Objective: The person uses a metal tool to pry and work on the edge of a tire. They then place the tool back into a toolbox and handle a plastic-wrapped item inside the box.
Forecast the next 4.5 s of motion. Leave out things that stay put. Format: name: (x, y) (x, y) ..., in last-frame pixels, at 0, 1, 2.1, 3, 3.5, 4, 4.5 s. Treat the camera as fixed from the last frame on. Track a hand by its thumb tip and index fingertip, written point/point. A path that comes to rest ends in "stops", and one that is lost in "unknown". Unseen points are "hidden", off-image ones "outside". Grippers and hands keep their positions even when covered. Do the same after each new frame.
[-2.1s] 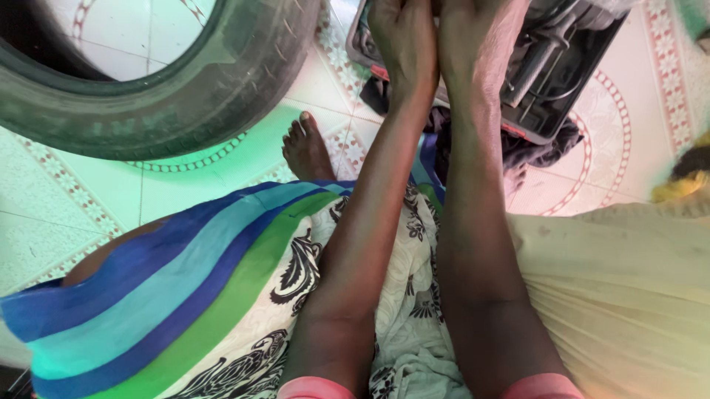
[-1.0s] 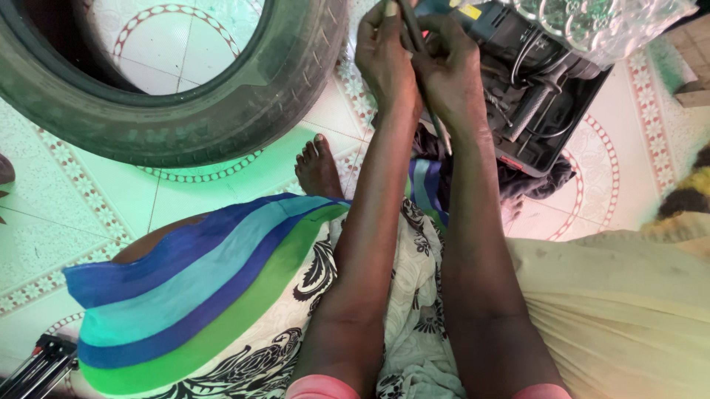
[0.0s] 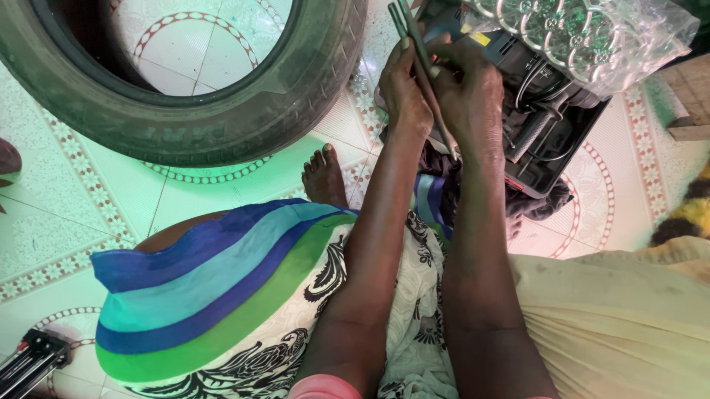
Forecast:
long metal chisel bits: (427, 80) (449, 81) (439, 85) (466, 101) (468, 113) (477, 124) (478, 122)
left hand: (405, 44)/(420, 26) (430, 49)/(440, 41) (432, 67)/(443, 63) (434, 74)/(437, 71) (436, 80)/(439, 80) (435, 83)/(436, 84) (437, 88)/(436, 87)
right hand: (440, 70)/(440, 54) (443, 62)/(444, 51) (454, 68)/(459, 55) (471, 101)/(472, 78) (465, 135)/(464, 109) (480, 126)/(473, 104) (475, 122)/(468, 104)

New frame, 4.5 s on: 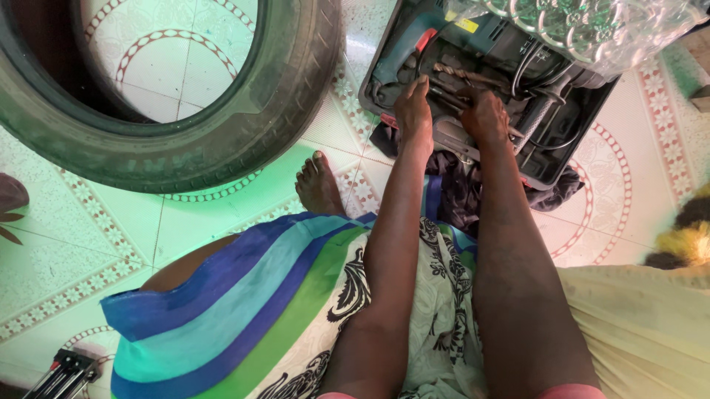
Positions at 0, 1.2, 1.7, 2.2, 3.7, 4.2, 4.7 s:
long metal chisel bits: (470, 110) (480, 141) (480, 141) (480, 141) hidden hidden hidden
stack of silver lattice panels with plastic wrap: (553, 14) (553, 14) outside (513, 17) (464, 110) (466, 109) (467, 105)
left hand: (425, 78)/(425, 77) (467, 38)/(465, 36) (467, 60)/(463, 57) (461, 56)/(461, 55) (428, 107)/(401, 109) (426, 115)/(406, 115) (426, 108)/(407, 111)
right hand: (469, 109)/(461, 91) outside (591, 55)/outside (572, 86)/(596, 58) (535, 147)/(559, 122) (533, 158)/(548, 139) (557, 139)/(562, 130)

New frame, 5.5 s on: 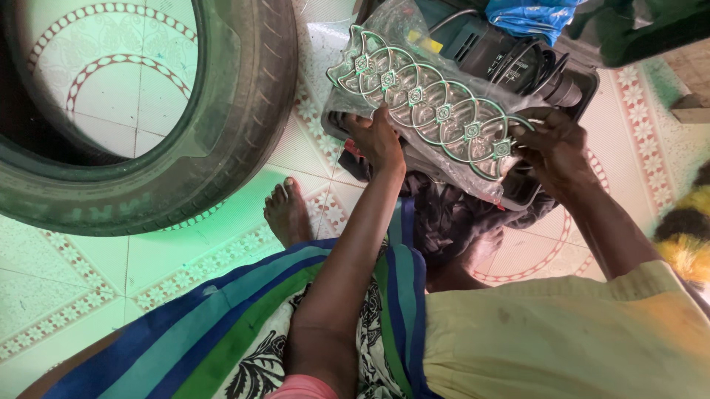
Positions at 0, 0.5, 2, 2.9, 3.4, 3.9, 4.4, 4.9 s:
stack of silver lattice panels with plastic wrap: (427, 104) (430, 87) (428, 94) (411, 80) (389, 98) (391, 106) (400, 108) (407, 111)
bare silver lattice panel: hidden hidden hidden hidden hidden (451, 144) (483, 80) (404, 87)
left hand: (383, 105)/(359, 110) (387, 74)/(386, 70) (376, 84)/(386, 83) (360, 93)/(380, 78) (371, 74)/(357, 80) (378, 90)/(370, 112) (377, 88)/(380, 85) (357, 96)/(363, 89)
right hand: (517, 130)/(521, 118) (537, 127)/(534, 109) (519, 113)/(531, 90) (489, 128)/(496, 104) (481, 131)/(478, 105) (469, 138)/(472, 112) (515, 94)/(523, 77) (474, 125)/(480, 111)

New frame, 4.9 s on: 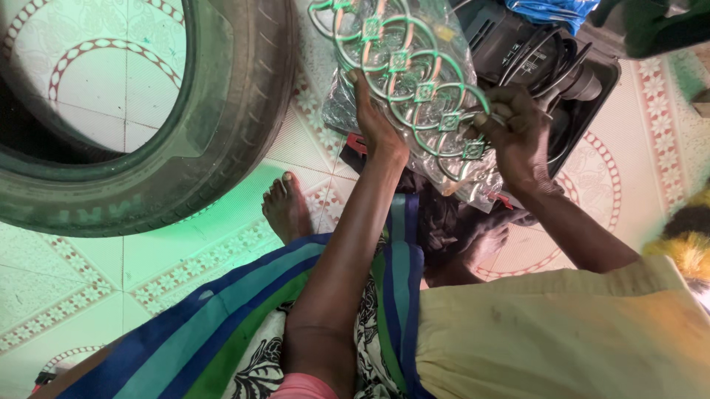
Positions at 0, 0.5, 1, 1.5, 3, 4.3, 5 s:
stack of silver lattice panels with plastic wrap: (408, 98) (401, 102) (396, 102) (401, 96) (466, 91) (662, 199) (624, 161)
bare silver lattice panel: (405, 72) (390, 89) (385, 91) (390, 85) hidden hidden hidden
plastic-wrapped silver lattice panel: (466, 172) (466, 172) (484, 134) (508, 79) (479, 96) (674, 195) (646, 155)
left hand: (355, 82)/(363, 75) (379, 69)/(374, 68) (372, 67)/(373, 66) (385, 75)/(377, 70) (460, 91)/(427, 72) (591, 268)/(599, 212) (580, 258)/(580, 207)
right hand: (478, 112)/(484, 97) (484, 117)/(477, 99) (495, 113)/(503, 96) (556, 85)/(574, 90) (461, 114)/(497, 78) (665, 195)/(667, 190) (611, 173)/(615, 172)

